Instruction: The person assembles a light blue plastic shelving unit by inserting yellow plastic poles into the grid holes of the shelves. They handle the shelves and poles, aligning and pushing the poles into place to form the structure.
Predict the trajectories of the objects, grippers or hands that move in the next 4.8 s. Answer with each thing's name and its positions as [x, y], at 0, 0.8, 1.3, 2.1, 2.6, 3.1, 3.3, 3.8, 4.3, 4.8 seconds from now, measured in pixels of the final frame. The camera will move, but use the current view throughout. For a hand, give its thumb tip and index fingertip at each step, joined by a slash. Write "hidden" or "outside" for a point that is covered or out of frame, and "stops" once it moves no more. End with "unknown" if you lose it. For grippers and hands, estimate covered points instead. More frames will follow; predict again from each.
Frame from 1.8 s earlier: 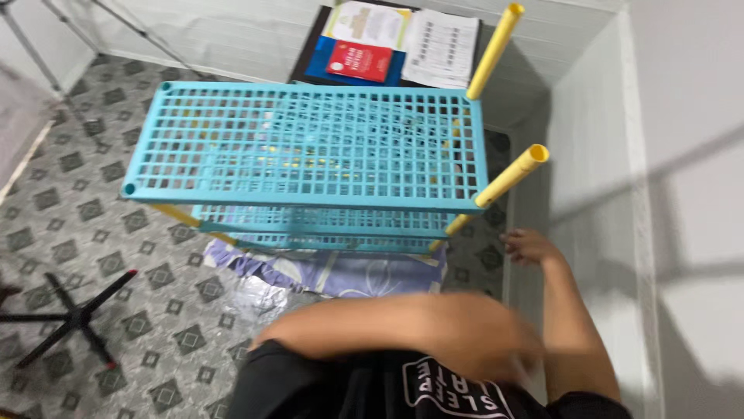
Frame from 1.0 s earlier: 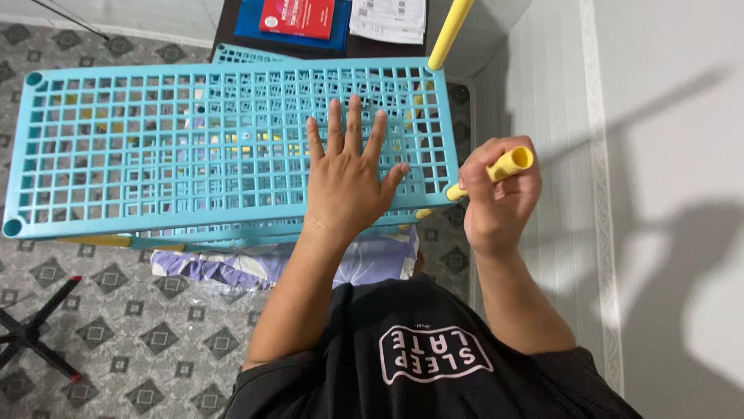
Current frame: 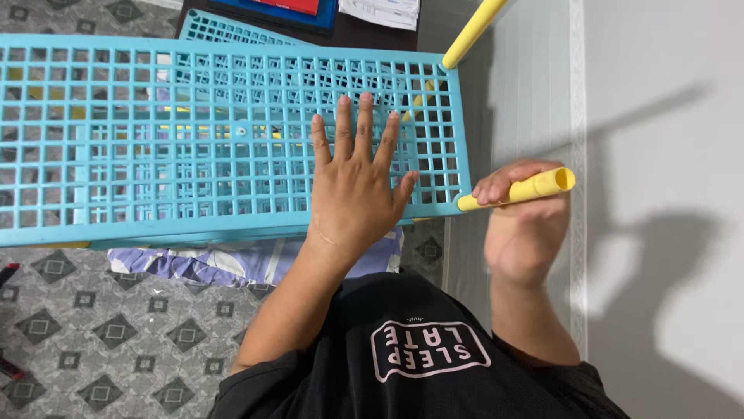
yellow plastic pole: [516, 191] [514, 185] [517, 189] [523, 186] [524, 184] [525, 186] [530, 187] [533, 185] [531, 186] [531, 175]
right hand: [515, 205]/[507, 186] [544, 214]/[542, 194] [518, 189]/[512, 173] [602, 163]/[518, 175] [593, 190]/[523, 190] [573, 201]/[517, 180] [496, 192]/[524, 169] [457, 199]/[478, 180] [457, 198]/[473, 179] [482, 193]/[501, 172]

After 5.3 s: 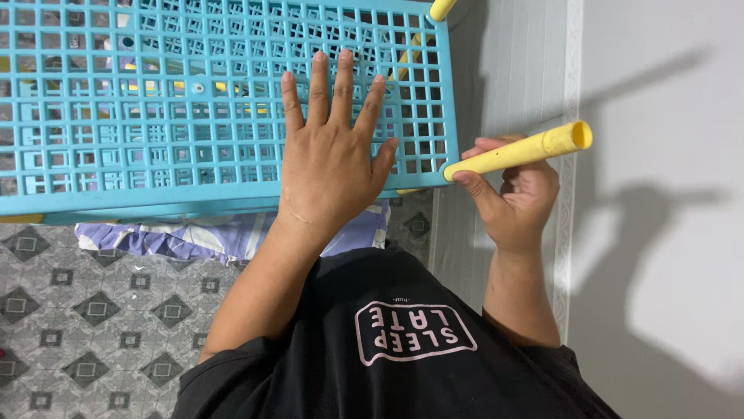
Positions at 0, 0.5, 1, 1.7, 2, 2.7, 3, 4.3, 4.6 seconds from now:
yellow plastic pole: [518, 154] [630, 94] [419, 146] [395, 91] [376, 142] [361, 143] [360, 144] [349, 147] [349, 147]
stacked light blue grid shelves: [312, 55] [312, 55] [312, 55] [312, 55] [312, 55] [312, 55] [312, 55] [312, 55] [295, 50]
left hand: [394, 139]/[377, 78] [373, 139]/[353, 79] [251, 140]/[173, 108] [281, 203]/[273, 177] [262, 230]/[269, 207] [266, 233]/[268, 206] [259, 236]/[255, 210] [254, 257]/[256, 232] [251, 260]/[245, 231]
right hand: [454, 171]/[479, 141] [566, 116]/[592, 80] [418, 175]/[418, 163] [392, 121]/[392, 109] [380, 165]/[376, 152] [369, 170]/[371, 161] [374, 168]/[374, 167] [373, 119]/[377, 118] [366, 107]/[362, 111]

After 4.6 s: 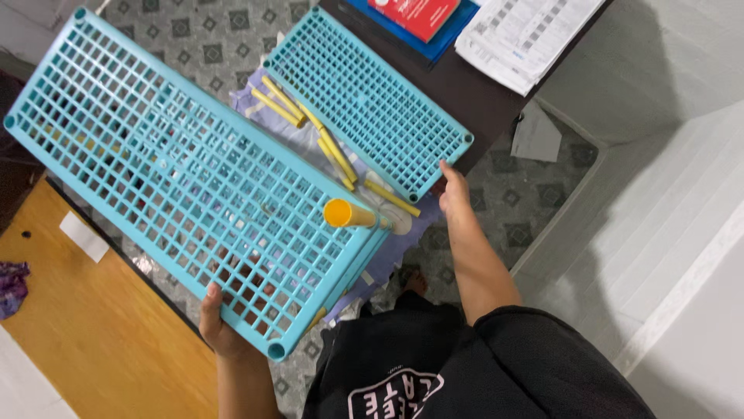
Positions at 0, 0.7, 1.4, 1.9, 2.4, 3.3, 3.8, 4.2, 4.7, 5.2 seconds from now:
stacked light blue grid shelves: [365, 101] [368, 90] [395, 96] [354, 120] [344, 119] hidden hidden outside outside outside
left hand: [209, 291]/[231, 256] [209, 291]/[231, 257] [211, 289]/[229, 256] [217, 279]/[231, 239] [217, 277]/[226, 235] [188, 346]/[102, 337] outside outside/[51, 389] [102, 417]/[117, 368] [155, 391]/[172, 350]
right hand: [441, 161]/[438, 161] [436, 145]/[440, 134] [458, 158]/[452, 146] [427, 183]/[418, 176] [427, 172]/[418, 166] unknown

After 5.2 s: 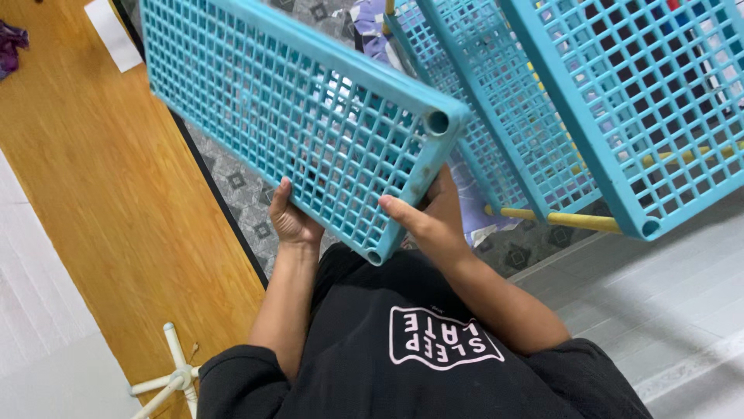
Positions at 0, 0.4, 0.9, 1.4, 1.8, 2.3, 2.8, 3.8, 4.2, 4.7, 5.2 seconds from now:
stacked light blue grid shelves: [291, 111] [241, 48] outside outside outside outside outside outside outside outside outside
left hand: [285, 178]/[299, 150] [275, 150]/[289, 121] outside outside outside outside outside outside outside outside outside
right hand: [384, 199]/[405, 149] [406, 185]/[420, 141] outside outside outside outside outside outside outside outside outside

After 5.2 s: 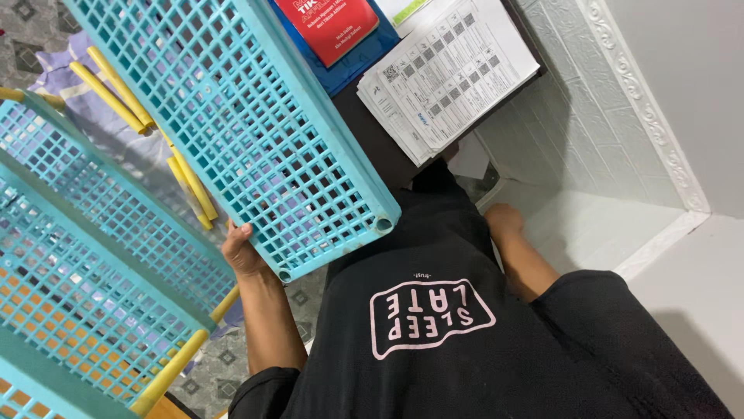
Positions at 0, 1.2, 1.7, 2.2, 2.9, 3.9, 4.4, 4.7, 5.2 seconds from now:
stacked light blue grid shelves: [232, 116] [204, 102] [202, 125] [191, 141] [216, 200] [215, 200] [219, 212] [222, 210] [214, 178]
plain white paper sheet: [470, 158] hidden [521, 173] [520, 147] [340, 172] [330, 158] [380, 133] [353, 160] [336, 142]
left hand: [247, 226]/[253, 193] [234, 235]/[234, 202] [227, 245]/[239, 217] [225, 262]/[231, 226] [203, 276]/[206, 235] [210, 282]/[215, 248] [203, 290]/[209, 244] [197, 288]/[203, 240] [225, 272]/[208, 233]
right hand: [485, 214]/[491, 215] [504, 194]/[530, 202] [508, 174]/[522, 183] [523, 173]/[524, 161] [361, 178]/[365, 167] [345, 169]/[346, 162] [391, 150]/[389, 137] [327, 207]/[314, 182] [329, 219]/[315, 192]

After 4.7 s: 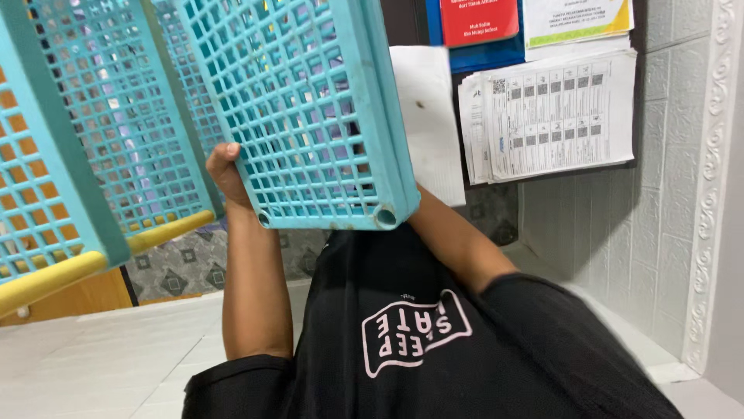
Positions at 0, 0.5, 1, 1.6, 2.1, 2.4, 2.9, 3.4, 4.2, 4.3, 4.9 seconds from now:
stacked light blue grid shelves: [296, 81] [298, 53] [311, 49] [306, 49] [291, 56] [290, 55] [279, 59] [276, 46] [263, 56] [264, 56] [278, 46]
plain white paper sheet: [424, 122] [416, 95] [407, 99] [396, 99] stops
printed sheet with QR codes: [558, 116] [558, 116] [558, 116] [558, 116] [558, 116] [558, 116] [558, 116] [558, 116] [509, 55] [511, 55] [549, 42]
left hand: [236, 143]/[262, 103] [262, 152]/[263, 109] [277, 155]/[282, 122] [287, 158]/[290, 125] [281, 165]/[291, 132] [280, 158]/[293, 128] [279, 169]/[288, 139] [284, 157]/[291, 133] [278, 163]/[282, 139] [278, 165]/[280, 141] [273, 156]/[284, 131]
right hand: [382, 148]/[383, 117] [375, 164]/[377, 129] [395, 170]/[397, 129] [395, 172]/[393, 127] [423, 129]/[420, 98] [466, 30]/outside outside [581, 28]/[624, 12] [582, 16]/[591, 12] [583, 16]/[592, 13] [630, 35]/[621, 16]

